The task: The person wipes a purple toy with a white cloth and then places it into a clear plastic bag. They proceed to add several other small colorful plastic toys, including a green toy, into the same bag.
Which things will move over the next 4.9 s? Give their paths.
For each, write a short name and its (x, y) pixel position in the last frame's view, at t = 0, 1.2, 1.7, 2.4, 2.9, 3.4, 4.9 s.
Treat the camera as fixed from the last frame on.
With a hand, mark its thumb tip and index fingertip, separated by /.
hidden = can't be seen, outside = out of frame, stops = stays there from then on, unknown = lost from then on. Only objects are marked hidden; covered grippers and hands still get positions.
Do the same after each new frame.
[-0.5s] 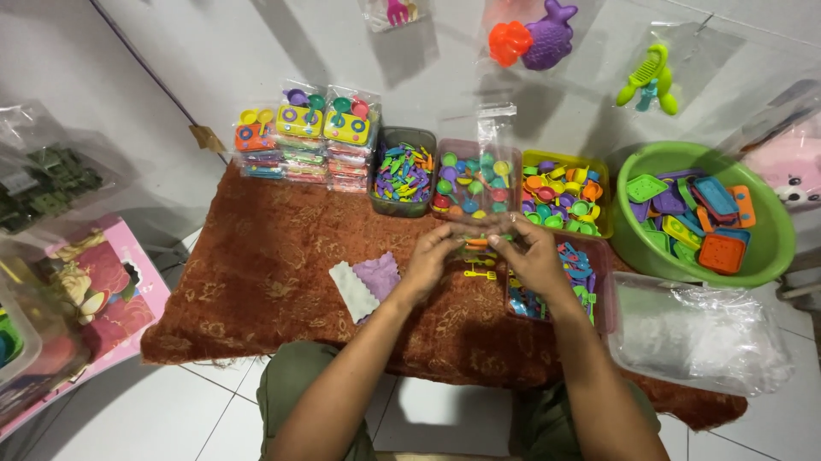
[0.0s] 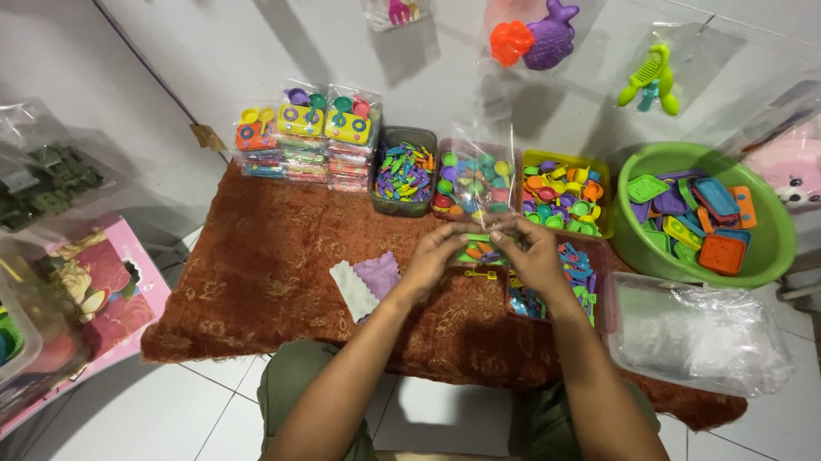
clear plastic bag with green toy tray: (481, 220) (450, 242) (407, 227) (414, 234) (417, 235) (419, 237) (459, 269)
yellow toy utensils: (481, 274) (481, 274) (481, 274) (485, 268) (487, 264) (484, 248) (478, 252)
left hand: (466, 237)/(475, 226) (433, 207)/(451, 198) (399, 198)/(408, 188) (408, 206)/(422, 199) (413, 208)/(427, 202) (417, 211)/(430, 204) (458, 236)/(471, 234)
right hand: (490, 234)/(489, 228) (468, 258)/(468, 243) (474, 262)/(473, 257) (471, 268)/(470, 260) (469, 279)/(469, 270) (511, 236)/(505, 223) (489, 238)/(494, 229)

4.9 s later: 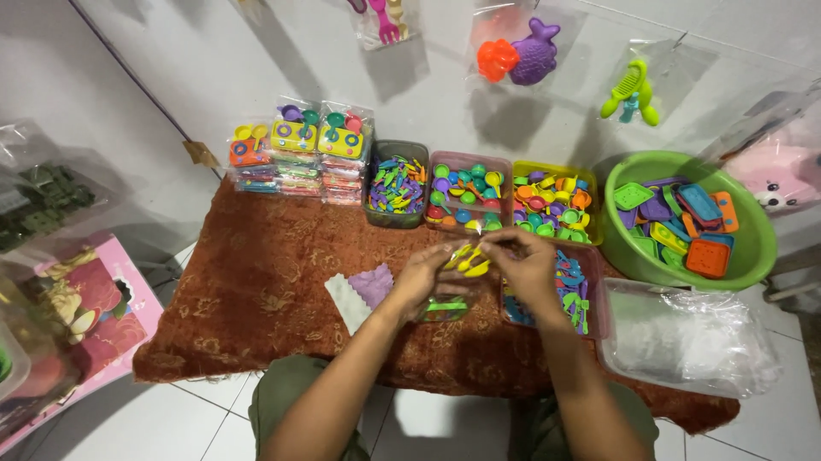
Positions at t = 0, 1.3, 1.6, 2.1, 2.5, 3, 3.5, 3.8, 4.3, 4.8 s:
clear plastic bag with green toy tray: (452, 279) (470, 284) (469, 282) (475, 274) (485, 273) (474, 253) (472, 250) (471, 246) (472, 252) (474, 245)
yellow toy utensils: (468, 261) (486, 267) (478, 268) (482, 256) (493, 257) (473, 261) (474, 263) (473, 267) (474, 272) (470, 266)
left hand: (450, 248)/(463, 245) (477, 280)/(484, 267) (471, 269)/(478, 261) (479, 296)/(481, 274) (477, 311)/(489, 293) (467, 290)/(473, 274) (464, 284)/(468, 270) (462, 291)/(470, 272) (463, 294)/(474, 264) (473, 293)/(470, 257)
right hand: (480, 248)/(484, 239) (497, 250)/(503, 239) (498, 233)/(514, 205) (501, 236)/(494, 241) (511, 230)/(500, 227) (492, 260)/(491, 244) (488, 252)/(487, 240) (486, 256)/(486, 250) (493, 240)/(488, 235) (484, 255)/(484, 242)

